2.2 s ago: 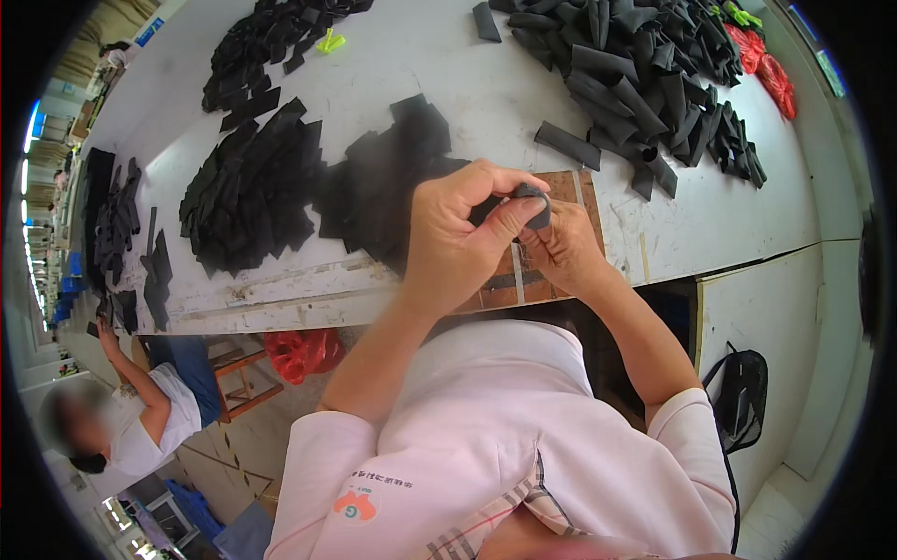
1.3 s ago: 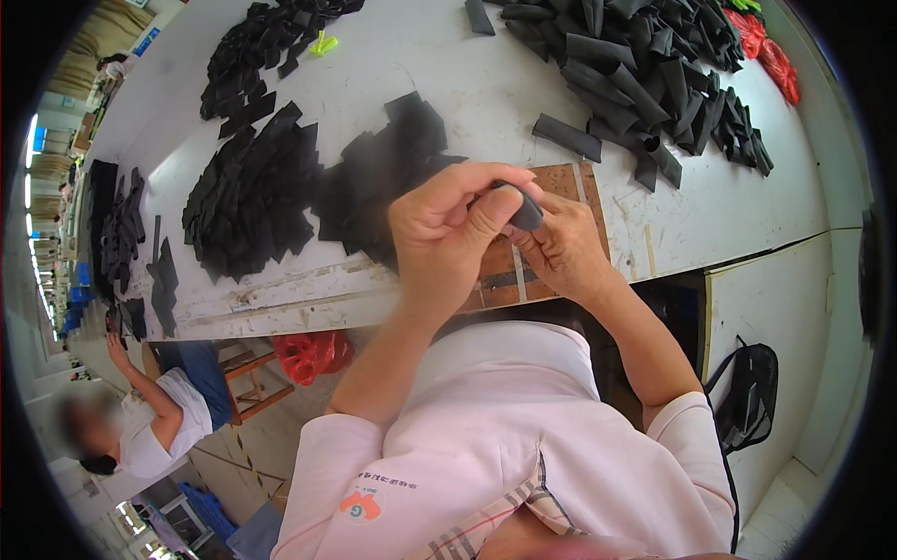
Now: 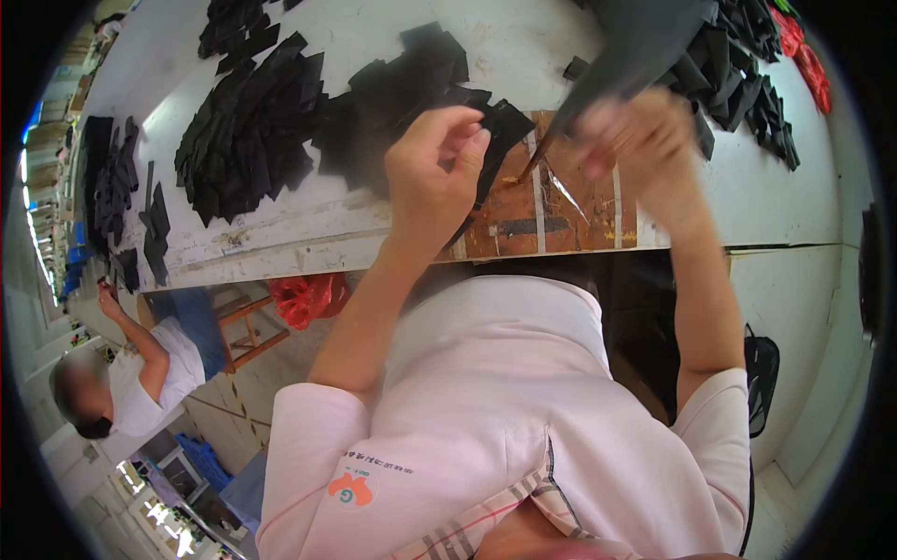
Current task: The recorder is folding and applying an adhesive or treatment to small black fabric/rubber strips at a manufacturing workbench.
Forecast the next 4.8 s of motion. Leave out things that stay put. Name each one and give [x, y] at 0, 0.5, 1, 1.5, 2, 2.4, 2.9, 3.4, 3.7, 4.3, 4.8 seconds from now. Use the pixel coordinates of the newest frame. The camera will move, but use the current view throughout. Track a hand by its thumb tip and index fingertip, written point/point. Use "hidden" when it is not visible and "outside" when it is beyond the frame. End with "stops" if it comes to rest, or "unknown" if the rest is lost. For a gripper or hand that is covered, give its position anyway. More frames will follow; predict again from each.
black fabric sleeve: [628, 59] [511, 63] stops
black fabric sleeve: hidden [431, 129] [492, 231] [505, 235] [489, 237] [497, 230] [505, 208] [533, 231] [539, 199] [537, 128] [541, 125]
left hand: [500, 138]/[487, 126] [441, 123]/[442, 121] [462, 216]/[463, 210] [471, 240]/[477, 234] [482, 230]/[484, 225] [478, 226]/[475, 219] [478, 210]/[478, 196] [523, 246]/[527, 209] [523, 194]/[519, 174] [500, 114]/[540, 94] [532, 139]/[534, 102]
right hand: [578, 110]/[588, 101] [561, 186]/[554, 195] [483, 224]/[489, 222] [517, 238]/[529, 237] [492, 274]/[508, 246] [513, 234]/[512, 226] [519, 223]/[519, 227] [551, 218]/[553, 222] [561, 185]/[569, 199] [558, 110]/[563, 143] [546, 121]/[547, 152]

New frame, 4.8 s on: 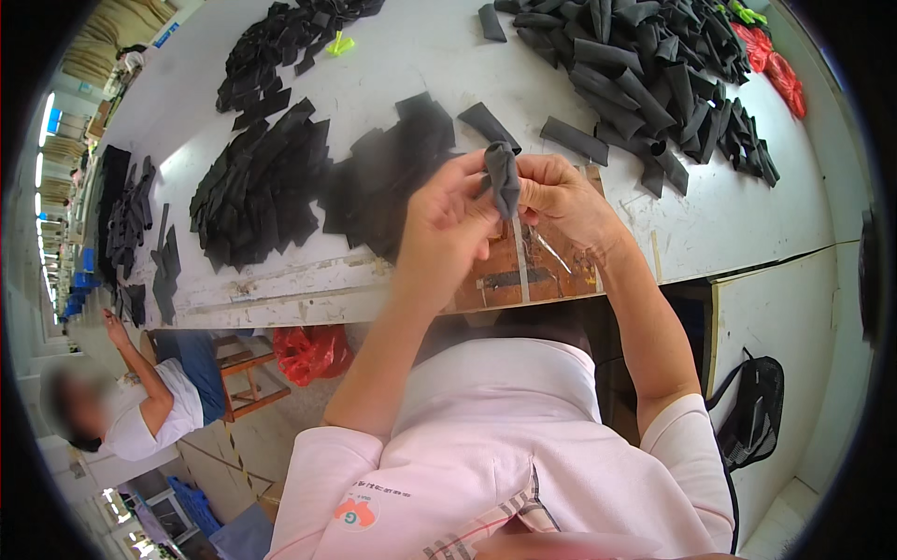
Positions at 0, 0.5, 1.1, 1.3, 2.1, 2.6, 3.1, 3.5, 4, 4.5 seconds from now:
black fabric sleeve: [502, 179] [490, 190] [520, 184] [494, 175] [489, 103] hidden hidden hidden hidden hidden
black fabric sleeve: hidden hidden hidden hidden hidden [434, 118] [375, 95] [474, 242] [499, 267] [470, 263]
black fabric sleeve: [575, 140] [575, 140] [575, 140] [575, 140] [575, 140] [627, 146] stops
left hand: [493, 191]/[494, 159] [478, 203]/[472, 183] [546, 190]/[539, 165] [439, 153]/[457, 140] [448, 181]/[446, 174] [422, 113]/[411, 113] [354, 102]/[346, 107] [426, 260]/[427, 251] [478, 303]/[486, 306] [433, 273]/[435, 269]
right hand: [506, 176]/[512, 204] [496, 222]/[529, 213] [503, 225]/[516, 220] [499, 218]/[530, 209] [492, 132]/[502, 159] [600, 79]/[598, 73] [594, 167]/[595, 157] [474, 277]/[471, 259] [496, 272]/[510, 273] [461, 268]/[469, 260]

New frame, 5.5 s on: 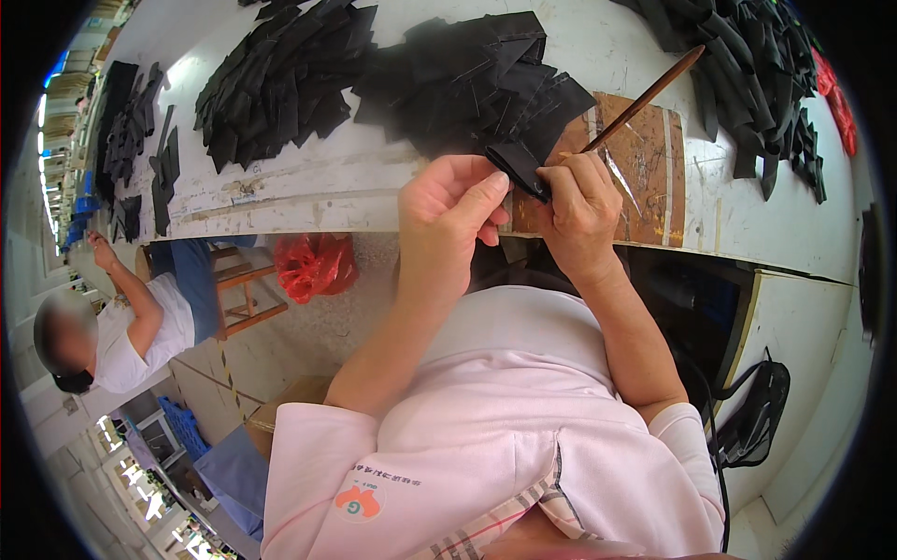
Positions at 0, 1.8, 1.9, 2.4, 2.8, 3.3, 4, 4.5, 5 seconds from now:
black fabric sleeve: [519, 168] [543, 174] [547, 191] [550, 196] [531, 190] [544, 211] [526, 195] [533, 186] [581, 167]
left hand: [495, 175]/[500, 170] [527, 162]/[522, 160] [530, 178]/[523, 171] [528, 206]/[525, 196] [517, 196]/[519, 191] [531, 202]/[529, 194] [512, 189]/[510, 174] [505, 179]/[506, 152] [588, 197]/[584, 178]
right hand: [545, 192]/[548, 181] [546, 166]/[546, 188] [548, 182]/[552, 189] [541, 193]/[560, 190] [555, 212]/[559, 206] [543, 216]/[552, 200] [539, 194]/[543, 191] [552, 179]/[551, 197] [604, 179]/[611, 190]

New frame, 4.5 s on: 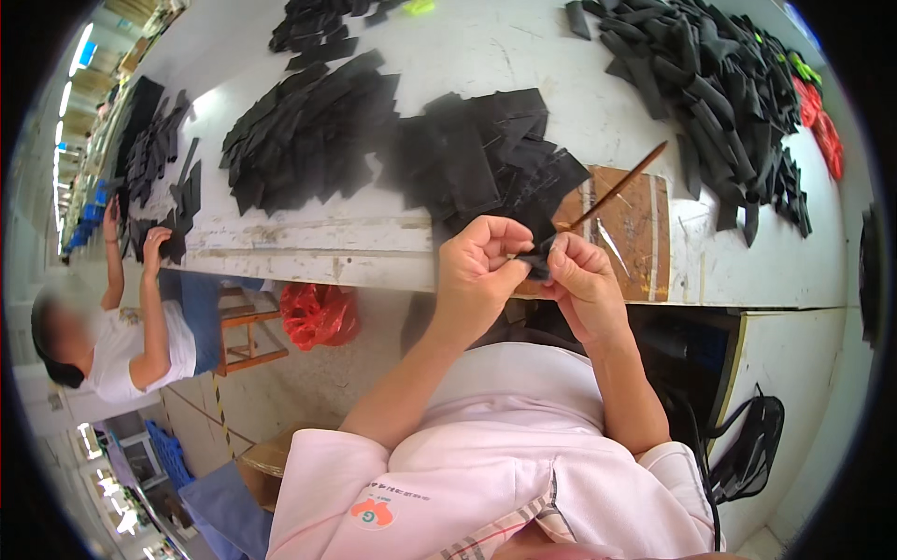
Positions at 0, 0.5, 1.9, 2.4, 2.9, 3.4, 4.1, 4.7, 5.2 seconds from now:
black fabric sleeve: [537, 258] [567, 243] [593, 169] [597, 186] [600, 187] [599, 184] [616, 179] [622, 192] [589, 187]
left hand: [513, 251]/[515, 228] [582, 267]/[580, 252] [567, 159]/[577, 163] [580, 179]/[586, 163] [613, 179]/[606, 146] [601, 193]/[603, 175] [643, 203]/[646, 194] [651, 190]/[639, 183] [589, 145]/[610, 147]
right hand: [553, 251]/[552, 267] [596, 253]/[601, 262] [619, 164]/[615, 197] [621, 171]/[610, 201] [615, 167]/[605, 199] [604, 213]/[628, 214] [608, 218]/[605, 213] [594, 220]/[594, 222] [596, 219]/[625, 228]

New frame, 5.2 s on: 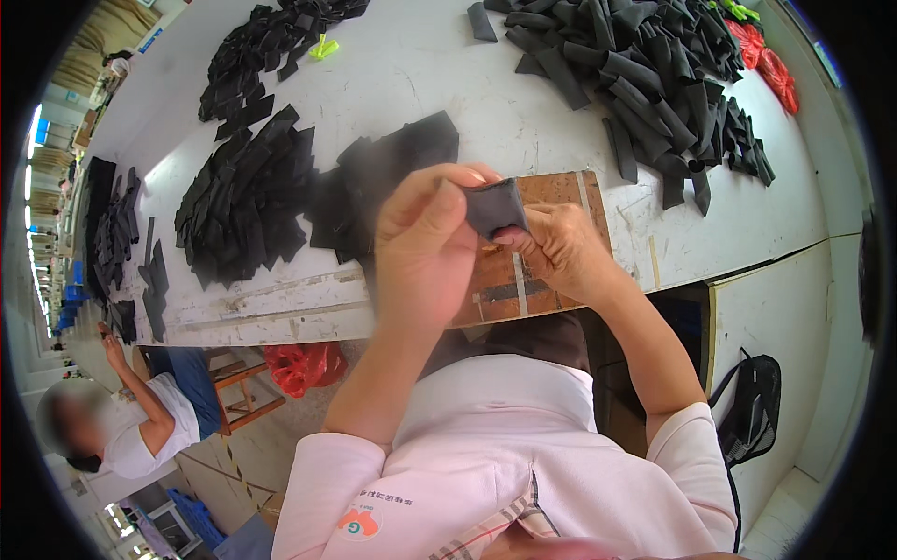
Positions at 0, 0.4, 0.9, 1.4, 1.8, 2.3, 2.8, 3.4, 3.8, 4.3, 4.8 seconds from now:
black fabric sleeve: [492, 207] [490, 204] [632, 80] stops
black fabric sleeve: hidden hidden [428, 134] [473, 276] [505, 289] [500, 289] [489, 290] [459, 270] [470, 274] [499, 326] [493, 283]
left hand: [441, 193]/[471, 184] [447, 178]/[469, 175] [427, 120]/[420, 115] [459, 254]/[447, 235] [473, 277]/[455, 250] [480, 298]/[476, 290] [461, 294]/[469, 291] [454, 291]/[453, 288] [448, 290]/[449, 274] [502, 357]/[514, 279] [477, 267]/[472, 254]
right hand: [500, 243]/[536, 241] [500, 242]/[529, 242] [572, 209]/[554, 241] [502, 306]/[496, 278] [488, 293]/[501, 289] [504, 296]/[519, 294] [505, 309]/[514, 308] [478, 297]/[479, 284] [485, 295]/[485, 298] [518, 306]/[517, 306] [511, 262]/[515, 277]

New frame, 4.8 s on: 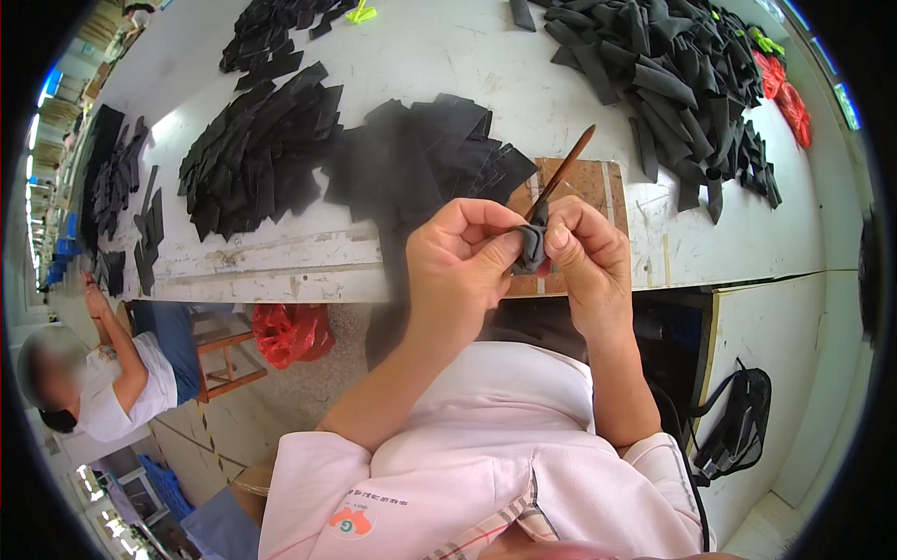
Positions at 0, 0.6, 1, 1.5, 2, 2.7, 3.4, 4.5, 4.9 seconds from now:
black fabric sleeve: [528, 248] [546, 164] [534, 177] [557, 178] [522, 144] [558, 162] [522, 170] [584, 107] [584, 107]
black fabric sleeve: hidden hidden hidden hidden hidden hidden hidden [467, 188] [515, 263]
left hand: [513, 229]/[510, 217] [509, 155]/[540, 144] [499, 183]/[531, 168] [548, 157]/[556, 134] [481, 120]/[494, 103] [589, 163]/[590, 148] [496, 131]/[513, 129] [449, 163]/[446, 162] [480, 265]/[482, 260]
right hand: [551, 226]/[550, 245] [565, 155]/[556, 180] [549, 164]/[547, 198] [543, 216]/[566, 155] [547, 197]/[579, 185] [541, 203]/[555, 209] [535, 209]/[557, 211] [547, 248]/[535, 272] [509, 270]/[505, 274]

